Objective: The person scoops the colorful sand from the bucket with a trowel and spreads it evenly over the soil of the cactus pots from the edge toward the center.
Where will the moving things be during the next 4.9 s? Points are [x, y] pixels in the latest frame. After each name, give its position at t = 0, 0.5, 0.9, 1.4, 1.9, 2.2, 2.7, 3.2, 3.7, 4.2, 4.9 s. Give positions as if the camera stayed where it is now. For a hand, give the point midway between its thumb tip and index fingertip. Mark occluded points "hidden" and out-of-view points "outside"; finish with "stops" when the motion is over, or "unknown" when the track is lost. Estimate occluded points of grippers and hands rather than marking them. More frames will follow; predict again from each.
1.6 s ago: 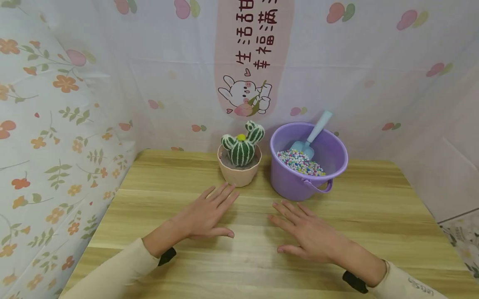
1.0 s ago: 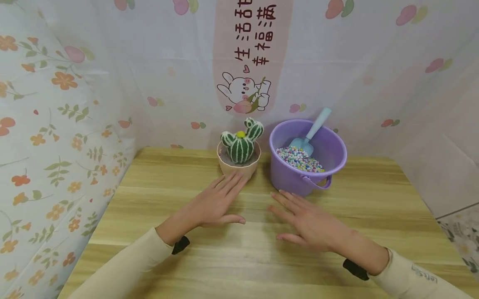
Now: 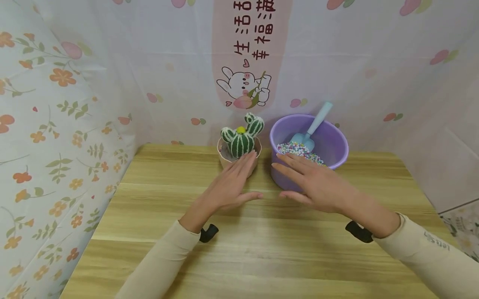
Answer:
left hand: [262, 174] [270, 167] [273, 163] [277, 160] [279, 157] [282, 158] [283, 159] [285, 157] stops
right hand: [280, 181] [289, 158] [298, 135] [312, 117] [329, 109] [334, 107] [333, 105] [325, 106] [324, 106] [319, 107] [320, 112]

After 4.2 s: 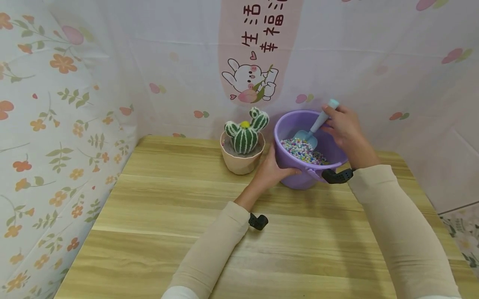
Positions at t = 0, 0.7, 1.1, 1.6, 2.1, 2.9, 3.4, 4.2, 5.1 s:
light blue trowel: [314, 128] [315, 129] [315, 130] [314, 133] [314, 136] [315, 134] [314, 133] [317, 127] [329, 124]
right hand: [326, 103] [327, 109] [327, 110] [328, 112] [327, 113] [330, 113] [330, 110] [340, 105] [357, 102]

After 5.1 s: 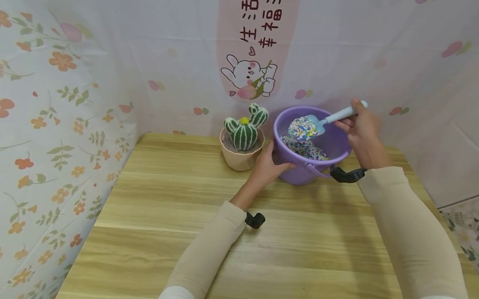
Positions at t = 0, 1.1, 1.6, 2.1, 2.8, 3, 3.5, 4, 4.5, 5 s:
light blue trowel: [328, 120] hidden [340, 140] [338, 152] [332, 164] [329, 167] [320, 174] [313, 178] [309, 179] [306, 178]
left hand: [288, 149] [283, 159] [271, 163] [260, 162] [238, 150] [235, 148] [235, 146] [236, 145] [238, 145] [238, 151]

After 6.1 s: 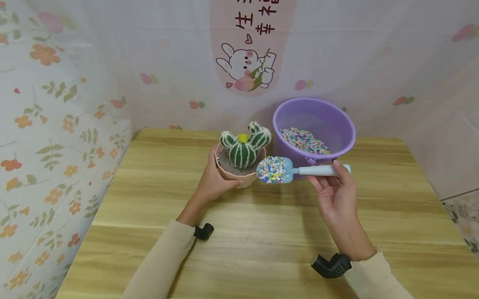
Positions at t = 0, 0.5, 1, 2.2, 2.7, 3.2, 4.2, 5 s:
light blue trowel: [302, 171] [300, 170] [300, 168] [299, 164] [298, 164] [298, 164] [298, 162] [297, 160]
right hand: [337, 161] [335, 161] [334, 159] [334, 155] [332, 153] [332, 150] [331, 147] [329, 145]

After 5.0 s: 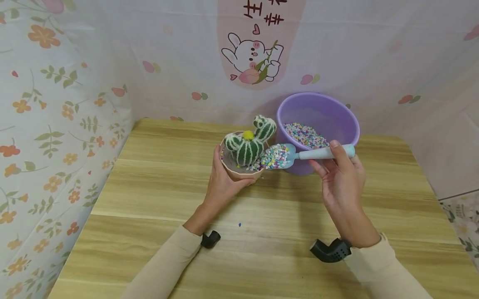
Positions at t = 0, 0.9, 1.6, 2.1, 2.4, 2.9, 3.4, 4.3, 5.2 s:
light blue trowel: [302, 155] [299, 153] [300, 151] [300, 152] [299, 152] [298, 151] [294, 151] [289, 150] [288, 150]
right hand: [335, 141] [331, 138] [331, 137] [332, 137] [332, 137] [330, 136] [328, 136] [321, 132] [321, 130]

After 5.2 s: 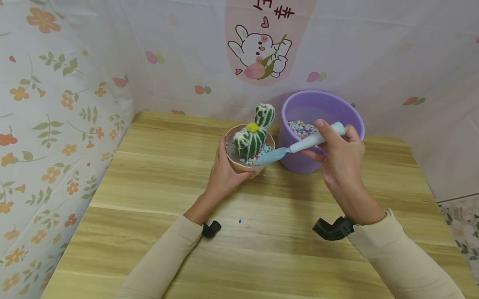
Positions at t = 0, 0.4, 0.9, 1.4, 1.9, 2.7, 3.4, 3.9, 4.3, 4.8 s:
light blue trowel: [294, 148] [309, 136] [339, 114] [354, 107] [346, 107] [331, 107] [322, 109] [317, 111] [317, 114] [322, 117]
right hand: [330, 128] [347, 115] [388, 91] [402, 81] [384, 82] [358, 86] [342, 88] [333, 92] [334, 92] [343, 90]

